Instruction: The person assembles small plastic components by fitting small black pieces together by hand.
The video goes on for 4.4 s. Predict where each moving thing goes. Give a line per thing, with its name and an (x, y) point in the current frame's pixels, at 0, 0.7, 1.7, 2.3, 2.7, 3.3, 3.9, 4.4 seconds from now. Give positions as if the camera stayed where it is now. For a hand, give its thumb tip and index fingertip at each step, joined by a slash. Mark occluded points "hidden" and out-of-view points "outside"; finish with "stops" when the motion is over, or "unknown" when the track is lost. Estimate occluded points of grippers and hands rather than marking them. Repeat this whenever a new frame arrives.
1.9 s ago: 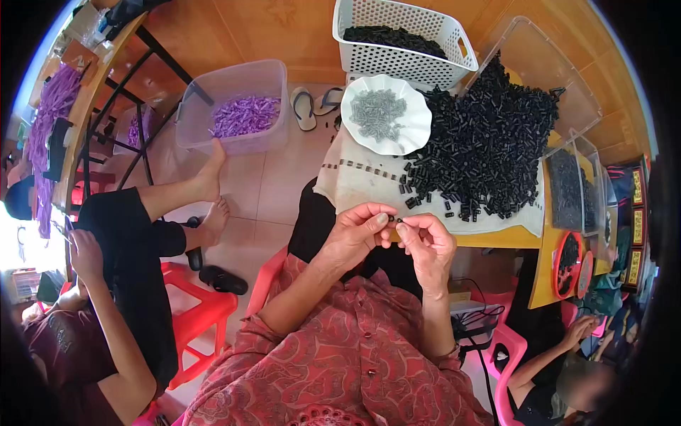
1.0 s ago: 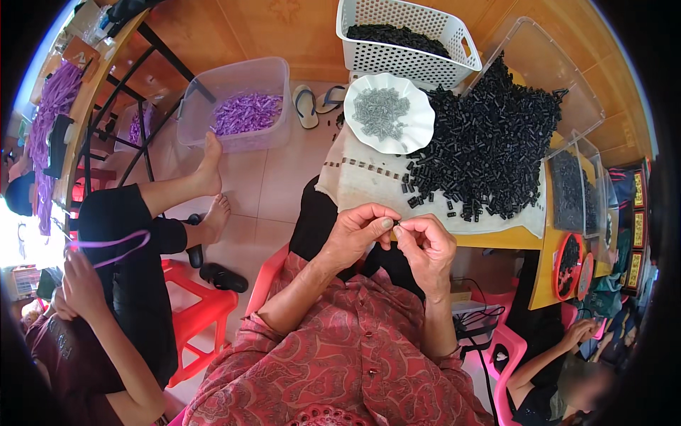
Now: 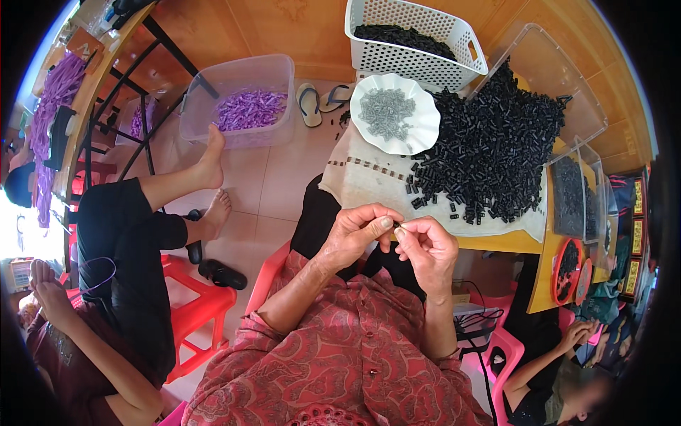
left hand: (390, 221)/(401, 221) (386, 221)/(400, 216) (386, 223)/(398, 219) (382, 220)/(399, 210) (381, 219)/(397, 209) (383, 221)/(394, 201) (386, 242)/(398, 209) (389, 251)/(398, 216)
right hand: (399, 232)/(403, 233) (405, 235)/(409, 231) (398, 236)/(402, 231) (396, 236)/(401, 231) (393, 235)/(399, 230) (385, 236)/(399, 218) (386, 237)/(400, 222) (387, 240)/(403, 228)

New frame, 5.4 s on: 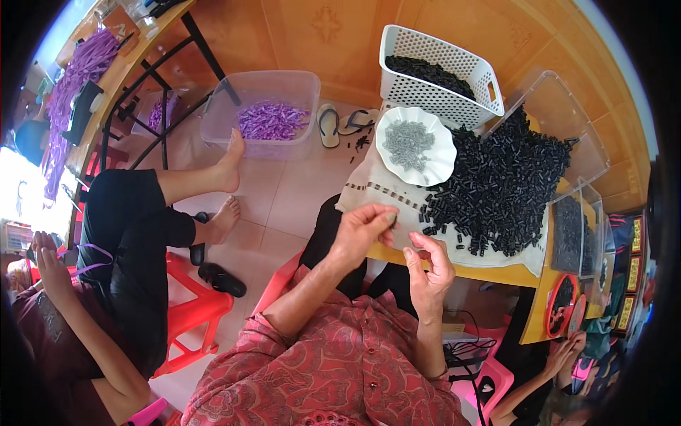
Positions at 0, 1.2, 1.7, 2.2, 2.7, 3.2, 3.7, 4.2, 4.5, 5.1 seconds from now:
small black plastic barrel: hidden hidden hidden (415, 220) (383, 214) (382, 216) (389, 223) (393, 226) stops
left hand: (394, 220)/(403, 216) (430, 143)/(429, 144) (419, 225)/(418, 213) (415, 226)/(416, 217) (377, 216)/(384, 204) (375, 220)/(384, 206) (383, 228)/(391, 212) (388, 234)/(394, 219) stops
right hand: (408, 251)/(416, 237) (416, 272)/(418, 268) (409, 271)/(411, 267) (410, 271)/(413, 267) (405, 252)/(407, 247) (400, 212)/(402, 207) (406, 218)/(408, 215) (406, 233)/(408, 230) stops

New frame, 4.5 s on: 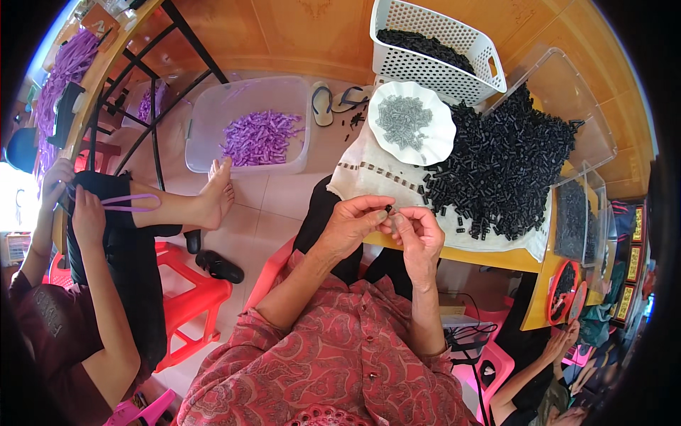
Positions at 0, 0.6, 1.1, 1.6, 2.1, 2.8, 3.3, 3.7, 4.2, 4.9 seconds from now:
small black plastic barrel: (388, 209) (392, 213) (394, 216) (390, 225) (385, 241) (392, 237) (392, 232) (392, 231) (390, 226) (386, 218)
left hand: (382, 215)/(391, 202) (383, 217)/(391, 205) (387, 221)/(395, 210) (381, 228)/(393, 221) (381, 244)/(392, 237) (387, 241)/(399, 235) (386, 236)/(397, 229) (387, 234)/(397, 227) (383, 227)/(394, 220) (378, 220)/(389, 210)
right hand: (399, 217)/(401, 214) (403, 219)/(405, 214) (402, 221)/(403, 217) (395, 228)/(399, 228) (389, 243)/(394, 245) (422, 231)/(424, 230) (440, 213)/(444, 208) (438, 210)/(444, 203) (442, 209)/(446, 205) (429, 213)/(434, 212)

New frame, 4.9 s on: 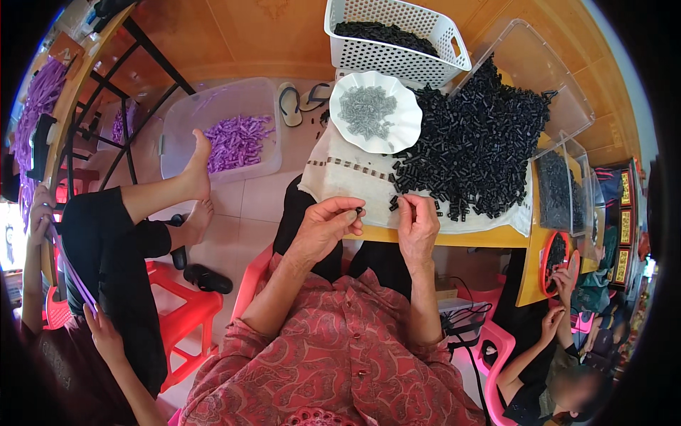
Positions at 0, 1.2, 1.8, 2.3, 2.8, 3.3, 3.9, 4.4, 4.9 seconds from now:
small black plastic barrel: (359, 211) (362, 213) (372, 226) (371, 219) (372, 222) (374, 226) stops
small black plastic plunger: hidden hidden hidden (394, 219) (388, 223) (381, 227) stops
left hand: (351, 214)/(361, 202) (353, 218)/(365, 203) (362, 228)/(374, 214) (362, 227)/(372, 209) (363, 228)/(372, 213) (367, 230)/(375, 218) (367, 231)/(375, 217) stops
right hand: (403, 201)/(408, 199) (412, 204)/(411, 201) (404, 221)/(399, 213) (403, 222)/(396, 210) (392, 229)/(394, 216) (387, 232)/(387, 226) (387, 231)/(387, 226) (383, 235)/(385, 234) (388, 233)/(389, 231)

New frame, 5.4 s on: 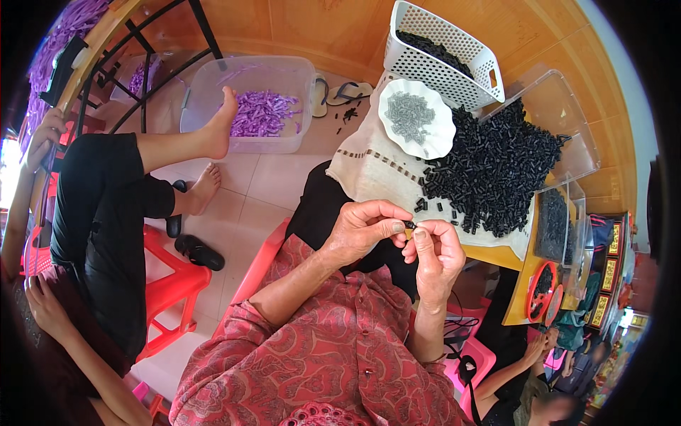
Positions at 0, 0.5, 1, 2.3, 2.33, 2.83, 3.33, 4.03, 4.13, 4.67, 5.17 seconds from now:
left hand: (399, 225)/(407, 219) (398, 224)/(407, 219) (395, 219)/(405, 213) (401, 242)/(408, 203) (401, 242)/(408, 203) (401, 243)/(409, 208) (399, 224)/(410, 203) (397, 226)/(405, 213) (395, 225)/(403, 213) (407, 143)/(408, 136) (430, 40)/(425, 40)
right hand: (420, 229)/(419, 229) (413, 228)/(416, 228) (404, 234)/(413, 220) (397, 230)/(413, 209) (397, 230)/(412, 209) (397, 231)/(412, 216) (399, 234)/(415, 213) (400, 236)/(414, 217) (401, 236)/(414, 218) (396, 242)/(398, 236) (387, 252)/(389, 246)

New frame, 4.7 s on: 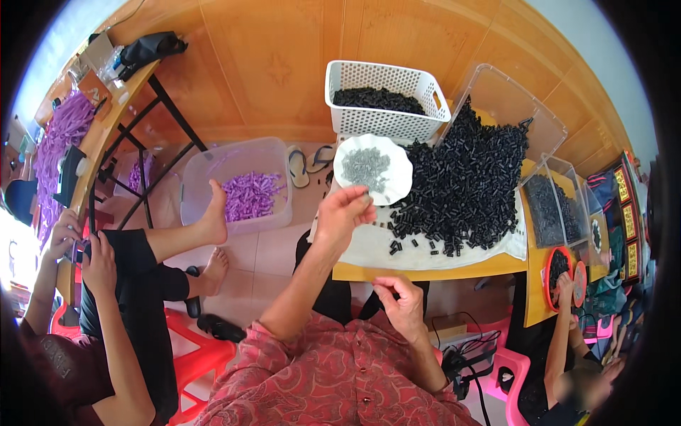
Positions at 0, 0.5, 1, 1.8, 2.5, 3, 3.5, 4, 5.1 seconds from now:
small black plastic plunger: hidden hidden hidden hidden (414, 239) (414, 254) (408, 254) (403, 254) (399, 260)
left hand: (366, 197)/(367, 190) (363, 93)/(362, 93) (372, 228)/(375, 222) (381, 258)/(383, 252) (388, 260)/(388, 252) (404, 243)/(403, 233) (385, 243)/(392, 231) (386, 251)/(392, 236) (382, 254)/(389, 242)
right hand: (380, 287)/(380, 281) (375, 297)/(376, 291) (419, 271)/(421, 267) (419, 241)/(423, 235) (417, 248)/(422, 245) (414, 257)/(420, 255) (410, 259)/(414, 255) (405, 259)/(409, 256) (399, 266)/(403, 259)

